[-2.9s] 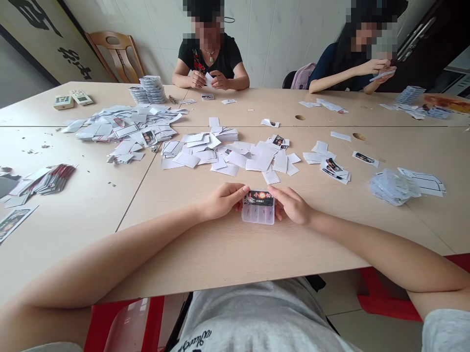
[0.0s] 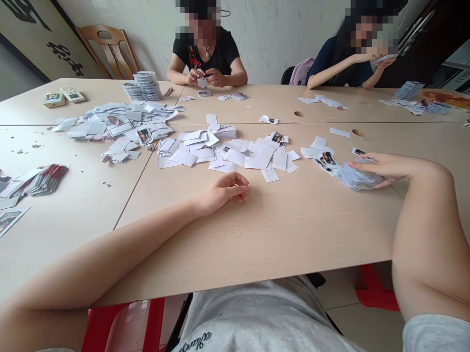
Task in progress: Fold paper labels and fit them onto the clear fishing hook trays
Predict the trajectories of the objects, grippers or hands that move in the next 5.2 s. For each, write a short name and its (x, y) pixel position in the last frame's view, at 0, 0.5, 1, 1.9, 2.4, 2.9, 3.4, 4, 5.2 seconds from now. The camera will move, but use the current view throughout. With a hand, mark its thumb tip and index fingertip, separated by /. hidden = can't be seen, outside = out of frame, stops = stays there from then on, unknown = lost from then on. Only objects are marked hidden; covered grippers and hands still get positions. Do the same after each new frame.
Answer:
stack of clear hook trays: (360, 176) (320, 164) (299, 165) (280, 155) stops
clear fishing hook tray: hidden hidden hidden hidden (255, 183) (244, 180) (250, 189) (255, 204) (255, 204)
left hand: (248, 188)/(247, 187) (247, 188)/(246, 187) (248, 188)/(247, 187) (248, 188)/(246, 181) (249, 183)/(252, 190) (253, 196)/(249, 175) (254, 207)/(248, 178) (257, 222)/(258, 192) (255, 222)/(257, 191)
right hand: (345, 164)/(351, 158) (323, 176)/(327, 145) (304, 181)/(305, 146) (286, 166)/(296, 146) (258, 219)/(262, 190) (265, 233)/(251, 213) (298, 164)/(291, 155) (311, 149)/(321, 139) (314, 153)/(317, 148)

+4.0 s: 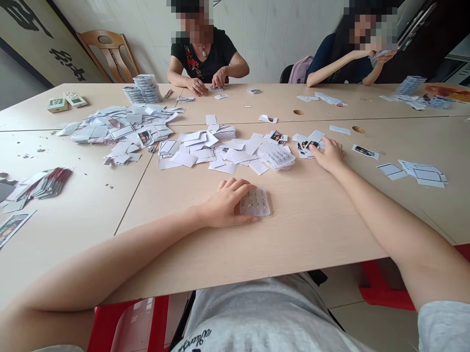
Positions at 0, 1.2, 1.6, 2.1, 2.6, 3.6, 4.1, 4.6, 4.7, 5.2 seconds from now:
black printed label: (314, 146) (320, 148) (321, 147) (312, 121) (245, 170) (243, 183) (242, 182) (246, 182) (246, 182) (247, 188)
left hand: (256, 221)/(258, 191) (255, 221)/(256, 190) (255, 220)/(254, 187) (256, 228)/(258, 193) (248, 196)/(249, 188) (246, 186)/(239, 192) (245, 185)/(237, 192) (244, 183)/(238, 189) (244, 184)/(238, 189) (246, 189)/(241, 194)
right hand: (310, 147)/(320, 137) (314, 151)/(316, 146) (317, 150)/(319, 148) (334, 129)/(326, 126) (270, 187)/(255, 171) (263, 210)/(246, 188) (263, 209)/(246, 186) (267, 193)/(251, 181) (269, 186)/(253, 180) (278, 166)/(263, 176)

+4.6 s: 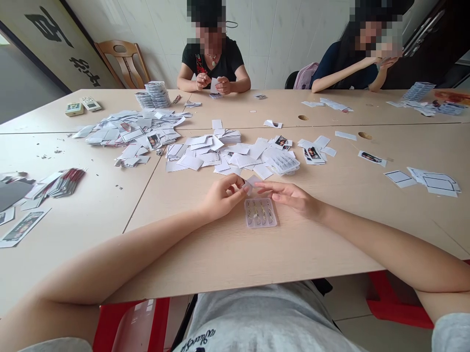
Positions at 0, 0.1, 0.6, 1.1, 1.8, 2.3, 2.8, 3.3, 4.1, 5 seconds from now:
black printed label: (251, 186) (251, 186) (252, 192) (251, 188) (248, 184) (247, 183) (246, 181) (245, 179) (238, 191) (246, 202)
white label backing paper: (255, 182) (255, 180) (262, 183) (263, 178) (263, 176) (264, 174) (265, 172) (264, 170) (265, 196) (265, 216)
left hand: (249, 187)/(243, 193) (249, 188)/(243, 193) (251, 193)/(246, 197) (247, 188)/(239, 194) (242, 185)/(234, 188) (240, 185)/(231, 186) (239, 183)/(228, 185) (237, 181)/(231, 184) (231, 189)/(223, 187) (240, 201)/(230, 197)
right hand: (272, 197)/(256, 185) (274, 190)/(258, 184) (283, 171)/(268, 180) (286, 166)/(270, 172) (288, 165)/(273, 168) (290, 163)/(277, 166) (290, 163)/(277, 165) (291, 163)/(278, 164) (277, 171)/(285, 189) (263, 200)/(270, 209)

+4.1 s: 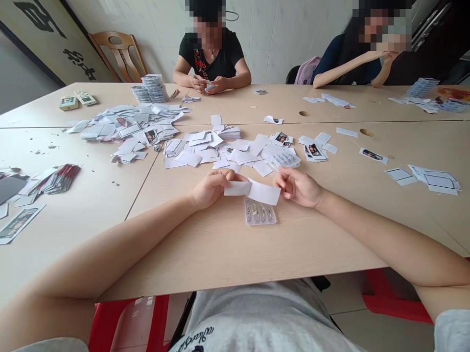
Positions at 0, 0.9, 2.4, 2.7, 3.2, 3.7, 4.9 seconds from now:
black printed label: (236, 188) (244, 200) (243, 187) (238, 185) (238, 183) (238, 182) (245, 189)
white label backing paper: (264, 194) (263, 214) (263, 204) (265, 204) (263, 202) (341, 127) (337, 157)
left hand: (230, 186)/(221, 184) (238, 198)/(228, 194) (235, 185)/(227, 186) (232, 184)/(225, 183) (230, 182)/(227, 181) (231, 181)/(227, 180) (244, 195)/(237, 196)
right hand: (277, 168)/(285, 187) (262, 197)/(269, 207) (267, 189)/(276, 199) (267, 188)/(275, 198) (267, 186)/(274, 198) (350, 132)/(355, 134) (267, 216)/(259, 190)

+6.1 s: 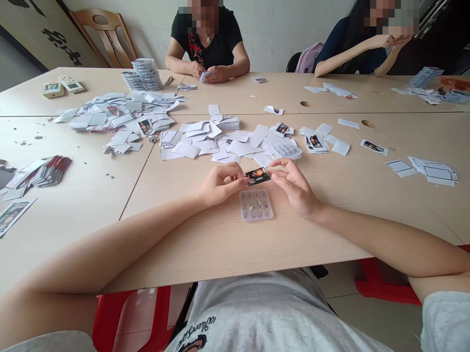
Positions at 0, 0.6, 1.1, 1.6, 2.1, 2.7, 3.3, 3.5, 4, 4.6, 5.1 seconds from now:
clear fishing hook tray: (256, 205) (256, 205) (256, 205) (256, 205) (256, 205) (253, 201) (252, 191) (252, 192) (256, 190) stops
black printed label: (257, 176) (256, 183) (252, 187) (257, 182) (258, 188) (278, 169) (262, 186) (261, 185) (257, 181) stops
left hand: (250, 181)/(243, 189) (251, 190)/(245, 196) (250, 184)/(242, 192) (250, 188)/(244, 195) (252, 192)/(245, 199) (255, 216)/(249, 189) (263, 205)/(247, 179) (265, 195)/(244, 192) (249, 182)/(242, 189) stops
right hand: (273, 176)/(272, 168) (269, 178)/(269, 174) (253, 209)/(265, 184) (266, 181)/(266, 182) (266, 184)/(273, 191) (276, 173)/(277, 174) (258, 187)/(268, 191) (258, 187)/(269, 191) (264, 182)/(268, 186) (266, 180)/(272, 188) (267, 180)/(277, 189)

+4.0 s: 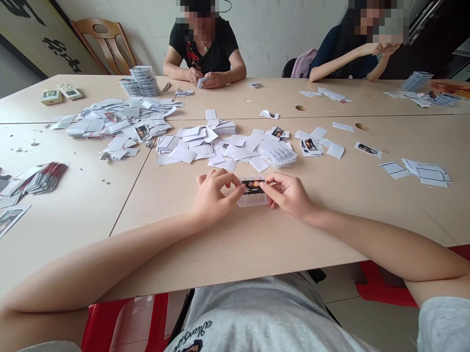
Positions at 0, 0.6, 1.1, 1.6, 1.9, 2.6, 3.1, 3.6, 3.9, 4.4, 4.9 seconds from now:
right hand: (260, 186)/(264, 191) (262, 184)/(268, 192) (263, 185)/(273, 193) (265, 185)/(275, 194) (265, 186)/(275, 194) (265, 185)/(277, 194) (265, 186)/(277, 194) (265, 186)/(277, 194) (264, 186)/(277, 194) (264, 187)/(278, 195) (266, 183)/(282, 198)

